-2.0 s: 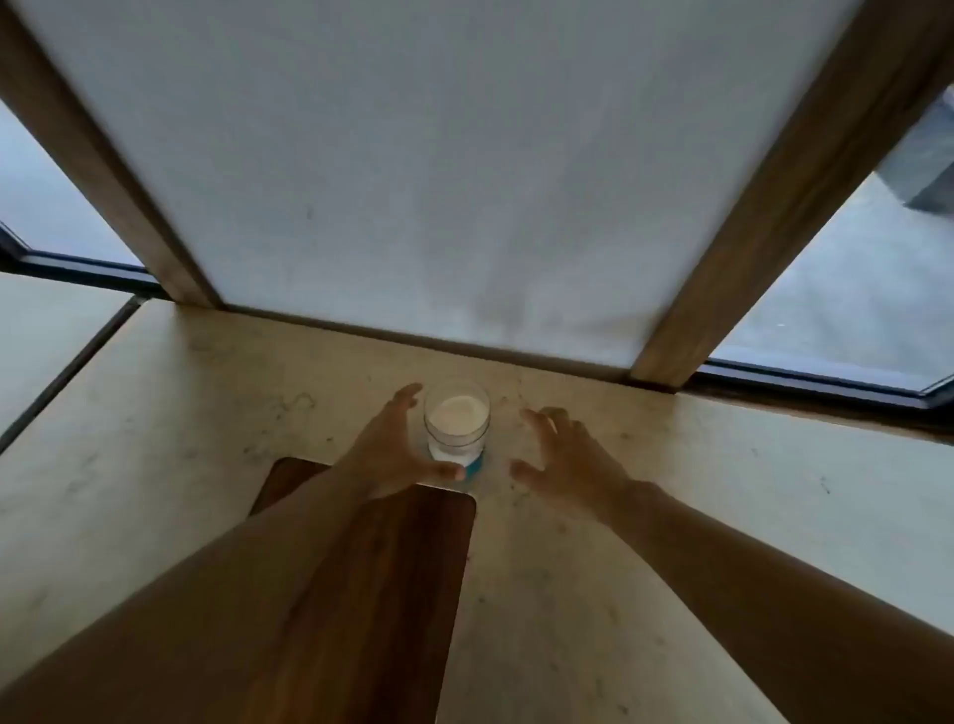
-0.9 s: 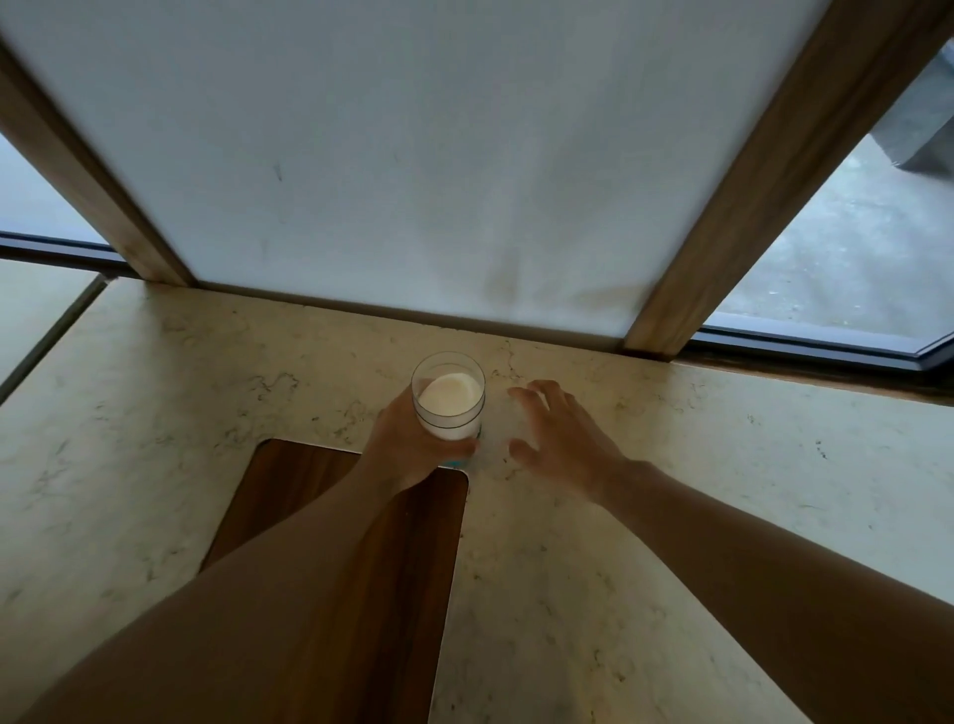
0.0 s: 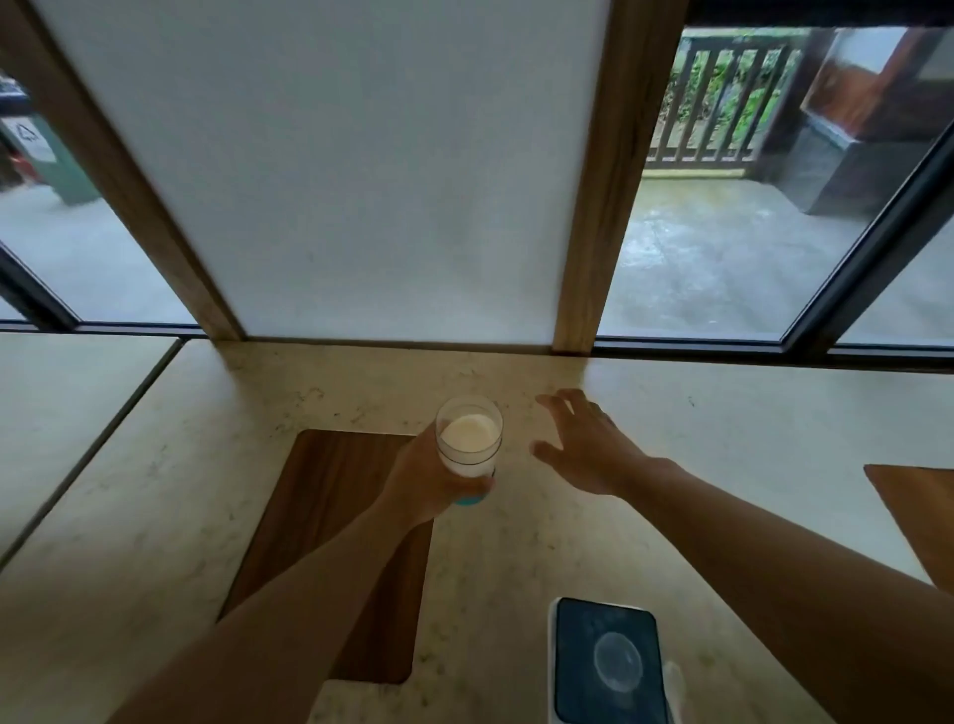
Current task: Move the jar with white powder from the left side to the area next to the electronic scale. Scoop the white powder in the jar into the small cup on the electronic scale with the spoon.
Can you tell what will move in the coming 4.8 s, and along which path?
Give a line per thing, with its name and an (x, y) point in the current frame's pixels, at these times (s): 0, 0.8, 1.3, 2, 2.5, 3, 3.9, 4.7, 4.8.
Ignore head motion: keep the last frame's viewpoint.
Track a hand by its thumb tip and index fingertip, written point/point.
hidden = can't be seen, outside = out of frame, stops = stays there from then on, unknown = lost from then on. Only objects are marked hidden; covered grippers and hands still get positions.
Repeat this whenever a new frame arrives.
clear jar of white powder with blue base: (470, 448) (542, 596) (535, 648) (529, 680) (521, 682) (523, 680) (537, 673) stops
small white plastic spoon: (678, 718) (678, 718) (678, 718) (678, 718) (678, 718) (678, 722) (710, 679) (601, 660) (598, 662)
left hand: (496, 487)/(476, 427) (572, 652)/(536, 553) (567, 713)/(525, 606) outside/(523, 644) outside/(511, 646) outside/(513, 643) outside/(526, 640) stops
right hand: (528, 444)/(538, 393) (619, 592)/(627, 532) (690, 682)/(690, 652) outside outside outside (716, 722)/outside (655, 690)/(657, 688) (648, 692)/(651, 690)

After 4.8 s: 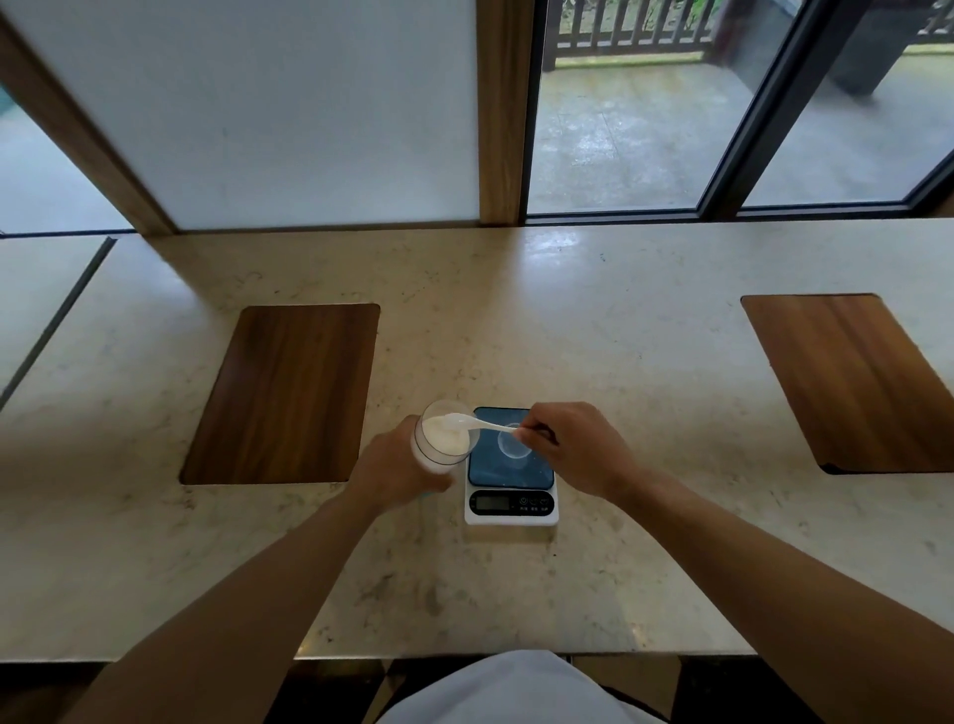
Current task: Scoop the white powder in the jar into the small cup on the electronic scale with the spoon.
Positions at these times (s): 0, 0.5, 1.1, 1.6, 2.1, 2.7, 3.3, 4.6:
small white plastic spoon: (489, 425) (475, 422) (480, 435) (483, 435) (478, 424) (496, 408) (537, 434) (541, 439)
left hand: (458, 480)/(436, 424) (455, 482)/(435, 420) (457, 479)/(440, 420) (459, 476)/(441, 417) (460, 469)/(437, 413) (453, 468)/(431, 421) (445, 477)/(420, 431) (446, 487)/(422, 438)
right hand: (517, 428)/(523, 431) (495, 415)/(503, 422) (497, 421)/(507, 441) (498, 424)/(504, 444) (499, 412)/(502, 432) (529, 397)/(528, 414) (565, 425)/(562, 442) (558, 432)/(559, 448)

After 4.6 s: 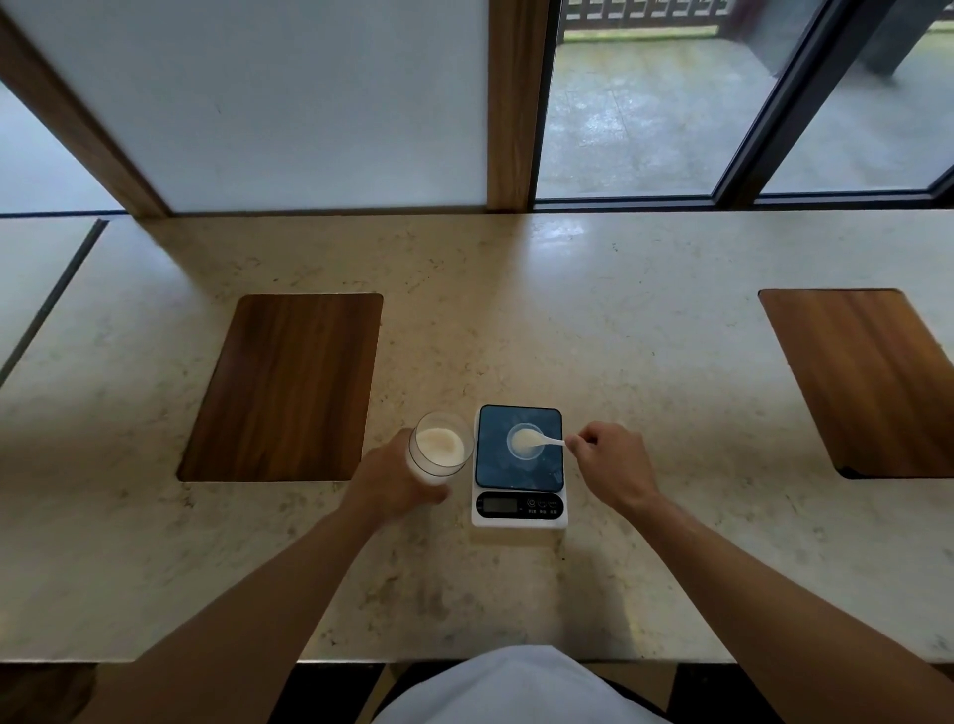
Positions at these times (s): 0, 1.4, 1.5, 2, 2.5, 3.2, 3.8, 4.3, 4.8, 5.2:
clear jar of white powder with blue base: (438, 452) (455, 446) (455, 445) (460, 447) (462, 458) (458, 466) (459, 455) (451, 450) (436, 449) (434, 449)
small white plastic spoon: (553, 442) (515, 411) (501, 418) (491, 435) (497, 451) (495, 463) (496, 448) (511, 429) (547, 438) (555, 441)
left hand: (453, 491)/(429, 438) (470, 483)/(450, 430) (471, 480)/(451, 432) (474, 486)/(452, 429) (474, 499)/(460, 435) (463, 504)/(455, 443) (467, 499)/(455, 439) (462, 485)/(447, 438) (449, 485)/(426, 435) (446, 488)/(424, 437)
right hand: (569, 434)/(570, 450) (545, 417)/(550, 421) (531, 422)/(538, 422) (512, 436)/(523, 438) (513, 437)/(520, 447) (505, 446)/(514, 472) (519, 429)/(518, 454) (543, 415)/(546, 439) (576, 425)/(573, 447) (579, 433)/(576, 453)

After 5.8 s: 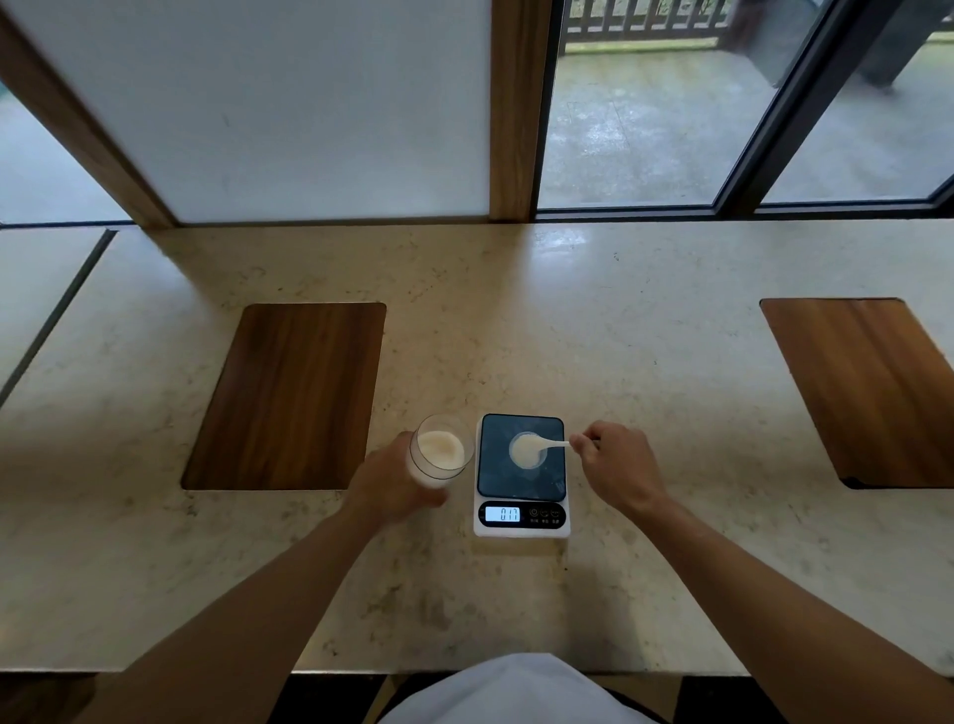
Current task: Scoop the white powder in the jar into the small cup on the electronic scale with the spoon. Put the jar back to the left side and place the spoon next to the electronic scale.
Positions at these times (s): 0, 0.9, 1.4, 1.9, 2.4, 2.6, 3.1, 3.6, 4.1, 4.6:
clear jar of white powder with blue base: (438, 455) (446, 444) (439, 423) (427, 387) (394, 312) (381, 292) (370, 251) stops
small white plastic spoon: (558, 443) (565, 436) (550, 395) (522, 356) (457, 305) (444, 292) (426, 276) (427, 275) (427, 280) (447, 296)
left hand: (452, 492)/(429, 442) (465, 482)/(442, 429) (463, 455)/(435, 409) (448, 413)/(422, 378) (415, 331)/(391, 294) (403, 310)/(375, 281) (392, 266)/(359, 242) (392, 262)/(359, 242) (390, 270)/(342, 245) (392, 303)/(347, 285)
right hand: (574, 434)/(575, 447) (577, 441)/(588, 450) (575, 408)/(560, 423) (525, 372)/(518, 377) (460, 321)/(458, 326) (448, 308)/(445, 312) (427, 291)/(425, 293) (429, 289)/(425, 291) (429, 295)/(427, 297) (450, 315)/(445, 318)

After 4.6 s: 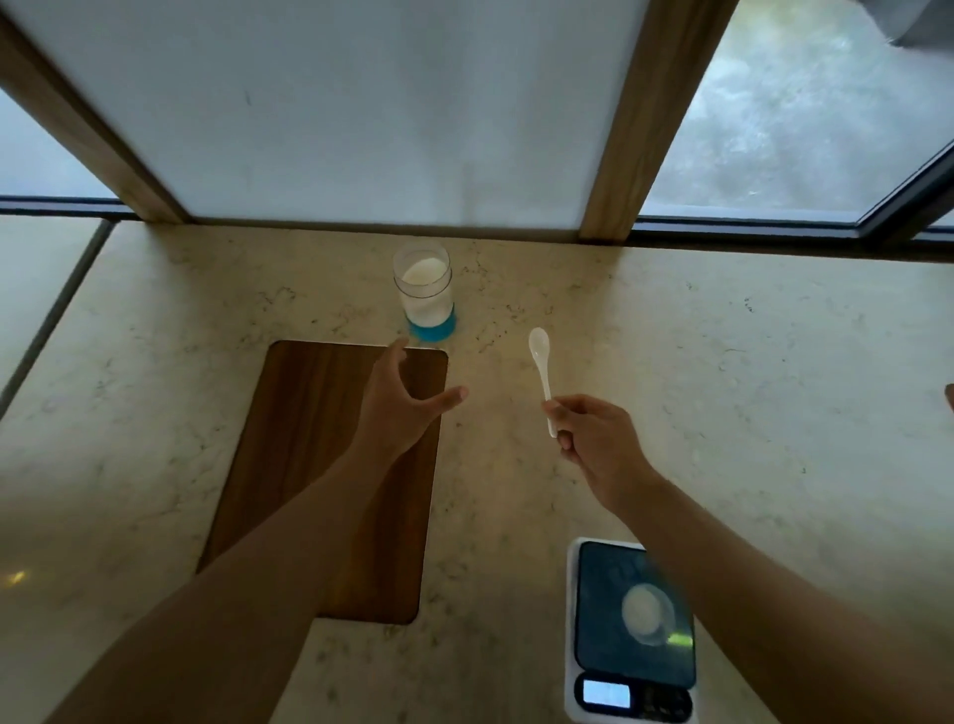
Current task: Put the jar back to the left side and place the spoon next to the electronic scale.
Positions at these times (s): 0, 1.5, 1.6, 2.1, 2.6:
small white plastic spoon: (546, 382) (724, 667) (721, 670) (710, 666) (710, 666)
left hand: (469, 385)/(404, 341) (603, 719)/(541, 612) outside/(541, 619) (600, 722)/(536, 618) (601, 722)/(533, 619)
right hand: (549, 410)/(542, 414) (727, 698)/(724, 709) (725, 703)/(722, 714) (712, 698)/(709, 699) (712, 698)/(710, 703)

